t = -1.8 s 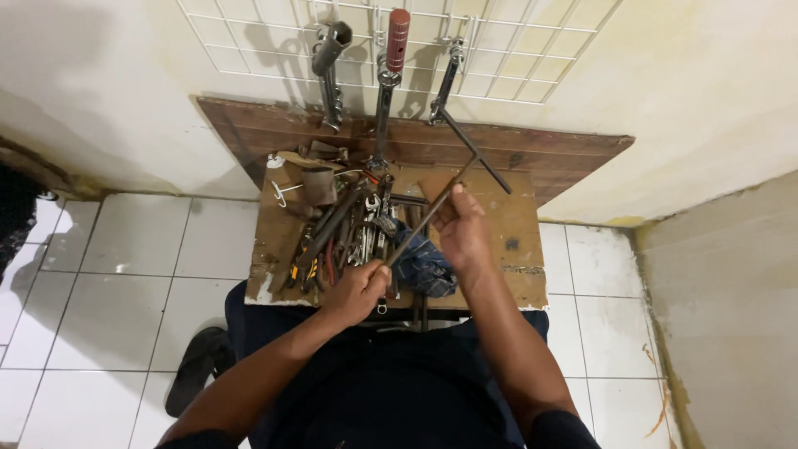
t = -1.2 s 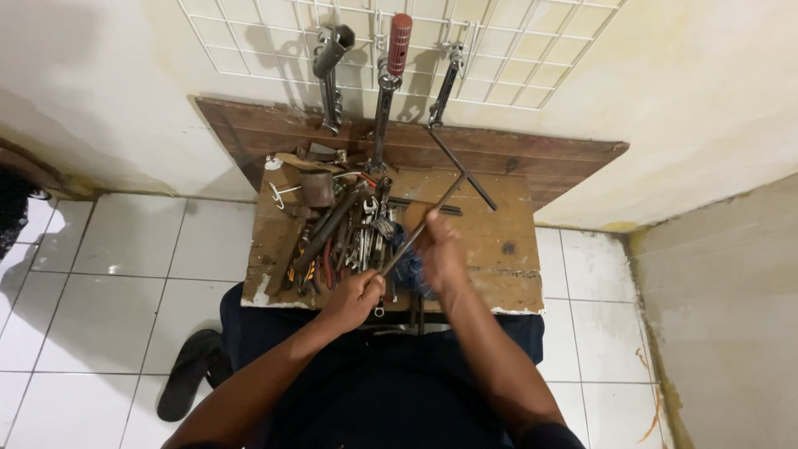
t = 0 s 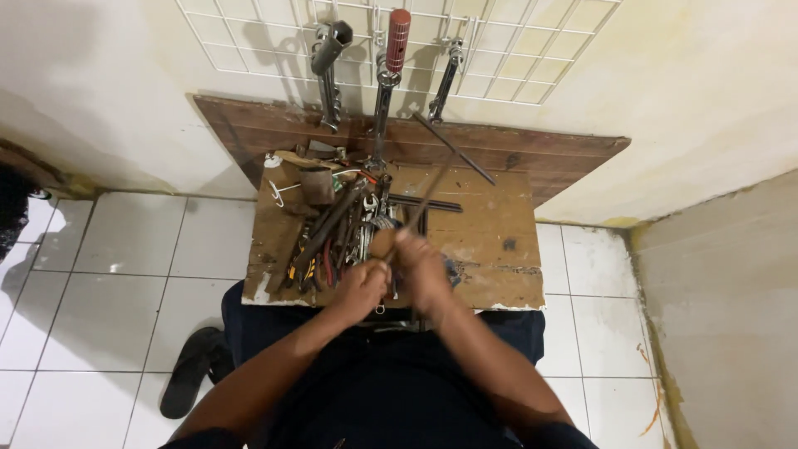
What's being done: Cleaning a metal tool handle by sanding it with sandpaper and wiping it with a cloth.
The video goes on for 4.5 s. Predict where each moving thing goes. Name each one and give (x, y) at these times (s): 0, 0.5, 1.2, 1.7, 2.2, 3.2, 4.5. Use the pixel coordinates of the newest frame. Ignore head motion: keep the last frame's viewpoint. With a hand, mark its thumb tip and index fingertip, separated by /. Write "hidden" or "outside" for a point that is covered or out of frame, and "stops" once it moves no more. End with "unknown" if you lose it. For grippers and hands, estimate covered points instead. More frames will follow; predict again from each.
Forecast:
metal T-handle socket wrench: (423, 207) (426, 216) (425, 211) (422, 205) (423, 215) (424, 222) (425, 237)
brown piece of sandpaper: (385, 243) (382, 253) (388, 239) (387, 233) (405, 221) (417, 210) (434, 227)
left hand: (382, 273)/(387, 286) (378, 279)/(380, 300) (379, 273)/(381, 296) (381, 267)/(386, 284) (377, 276)/(381, 295) (378, 283)/(380, 297) (367, 260)/(379, 294)
right hand: (406, 218)/(403, 232) (391, 226)/(393, 241) (398, 224)/(404, 248) (400, 222)/(406, 241) (406, 211)/(419, 224) (425, 204)/(423, 218) (441, 232)/(412, 227)

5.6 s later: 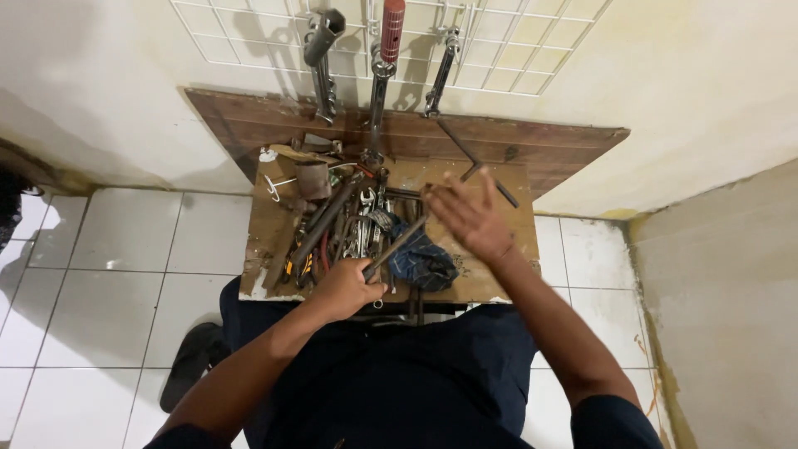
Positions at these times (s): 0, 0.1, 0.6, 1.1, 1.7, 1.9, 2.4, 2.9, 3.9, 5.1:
metal T-handle socket wrench: (428, 215) (432, 218) (429, 217) (418, 206) (429, 224) (428, 231) (434, 217) (431, 227) (426, 236) (423, 224)
brown piece of sandpaper: (436, 197) (389, 249) (387, 244) (399, 250) (443, 193) (430, 216) (411, 223) (421, 220) (419, 231) (388, 256)
left hand: (387, 291)/(369, 294) (389, 293)/(370, 295) (390, 283)/(374, 301) (382, 270)/(370, 276) (388, 288)/(377, 286) (388, 289)/(376, 287) (390, 281)/(382, 285) (387, 281)/(386, 287) (379, 289)/(385, 285) (379, 291)/(384, 286)
right hand: (429, 213)/(416, 202) (407, 242)/(385, 233) (428, 228)/(397, 218) (407, 260)/(399, 254) (457, 192)/(446, 194) (446, 210)/(428, 215) (433, 214)/(419, 221) (443, 210)/(436, 225) (428, 243)/(406, 225) (394, 274)/(379, 245)

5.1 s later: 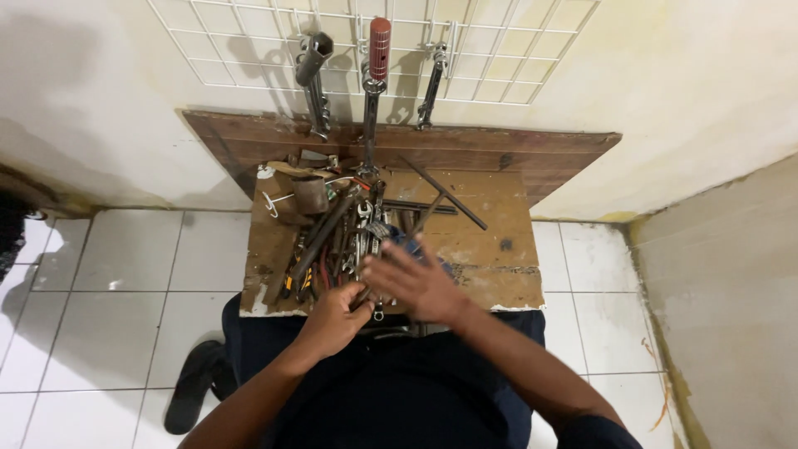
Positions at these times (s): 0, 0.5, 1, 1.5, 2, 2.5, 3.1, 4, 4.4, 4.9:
brown piece of sandpaper: (378, 271) (407, 237) (435, 207) (441, 207) (393, 246) (384, 255) (379, 279) (375, 271) (384, 280) (410, 228)
left hand: (370, 306)/(375, 300) (372, 314)/(376, 302) (372, 309)/(378, 299) (369, 288)/(373, 300) (357, 266)/(358, 245) (361, 271)/(357, 245) (368, 287)/(362, 252) (368, 299)/(375, 290) (366, 280)/(368, 314) (360, 283)/(368, 283)
right hand: (385, 287)/(368, 260) (410, 254)/(392, 236) (432, 220)/(418, 204) (434, 227)/(420, 202) (397, 268)/(376, 249) (399, 268)/(376, 253) (390, 293)/(368, 278) (386, 284)/(370, 263) (388, 297)/(368, 279) (409, 251)/(387, 231)

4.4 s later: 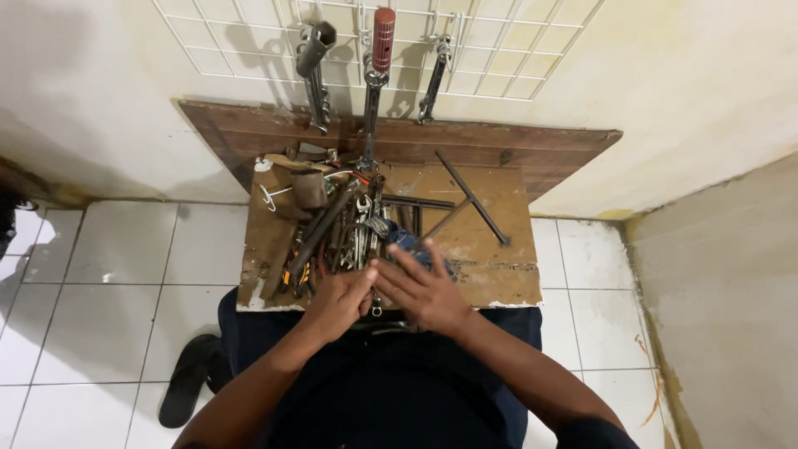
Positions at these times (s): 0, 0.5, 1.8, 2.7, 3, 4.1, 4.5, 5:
metal T-handle socket wrench: (425, 238) (415, 210) (409, 213) (409, 214) (415, 217) (409, 212) (413, 213) (412, 221)
brown piece of sandpaper: (390, 269) (417, 216) (383, 248) (440, 193) (414, 221) (388, 231) (395, 230) (411, 218)
left hand: (372, 269)/(373, 303) (365, 272)/(373, 271) (362, 252)/(362, 232) (359, 255)/(357, 228) (357, 255)/(358, 228) (364, 263)/(367, 271) (366, 265)/(371, 271) (364, 271)/(370, 271)
right hand: (394, 286)/(374, 267) (415, 240)/(393, 219) (398, 266)/(366, 249) (440, 210)/(423, 187) (418, 241)/(394, 222) (408, 243)/(377, 226) (402, 248)/(381, 224) (421, 226)/(398, 208)

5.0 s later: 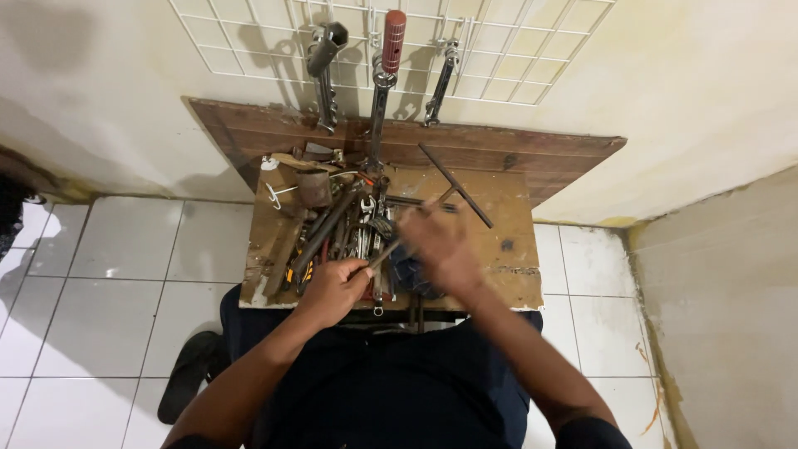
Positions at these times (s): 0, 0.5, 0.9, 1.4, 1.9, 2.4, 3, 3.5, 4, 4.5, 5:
metal T-handle socket wrench: (415, 227) (413, 222) (410, 233) (407, 215) (415, 189) (410, 229) (411, 230) (409, 230) (416, 226) (424, 217) (424, 223)
brown piece of sandpaper: (414, 224) (385, 253) (420, 218) (430, 193) (403, 203) (381, 260) (424, 217) (386, 254) (387, 263) (413, 234) (404, 234)
left hand: (367, 274)/(372, 275) (365, 266)/(372, 281) (363, 282)/(371, 281) (369, 262)/(372, 258) (380, 225)/(385, 223) (362, 273)/(370, 271) (357, 277)/(368, 289) (355, 286)/(362, 256) (373, 280)/(374, 275) (374, 274)/(377, 286) (378, 291)/(368, 258)
right hand: (424, 232)/(402, 213) (399, 264)/(370, 244) (428, 232)/(407, 210) (426, 212)/(409, 191) (403, 220)/(387, 197) (390, 274)/(371, 253) (418, 238)/(402, 215) (393, 271)/(376, 247) (408, 256)/(390, 251) (424, 220)/(418, 225) (414, 228)/(404, 232)

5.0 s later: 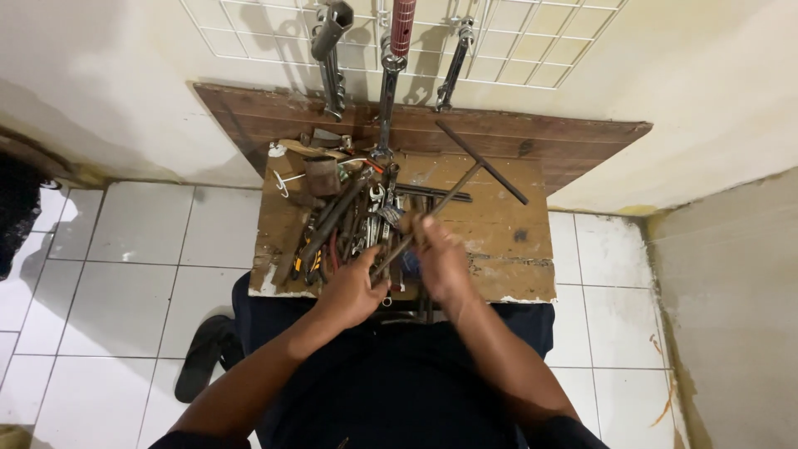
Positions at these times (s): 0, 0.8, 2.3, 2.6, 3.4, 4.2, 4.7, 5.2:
metal T-handle socket wrench: (433, 213) (424, 210) (412, 217) (413, 220) (418, 204) (406, 207) (421, 216) (415, 212)
brown piece of sandpaper: (413, 224) (411, 216) (387, 235) (414, 200) (408, 202) (379, 246) (419, 219) (418, 208)
left hand: (386, 283)/(376, 249) (376, 281)/(378, 251) (367, 287)/(371, 268) (372, 289)/(374, 276) (381, 279)/(386, 263) (366, 286)/(371, 268) (374, 288)/(381, 267) (370, 285)/(377, 263)
right hand: (423, 218)/(413, 222) (427, 198)/(423, 218) (398, 217)/(396, 237) (425, 195)/(414, 206) (415, 190)/(410, 204) (388, 244)/(390, 256) (418, 232)/(397, 220) (415, 229)/(399, 210)

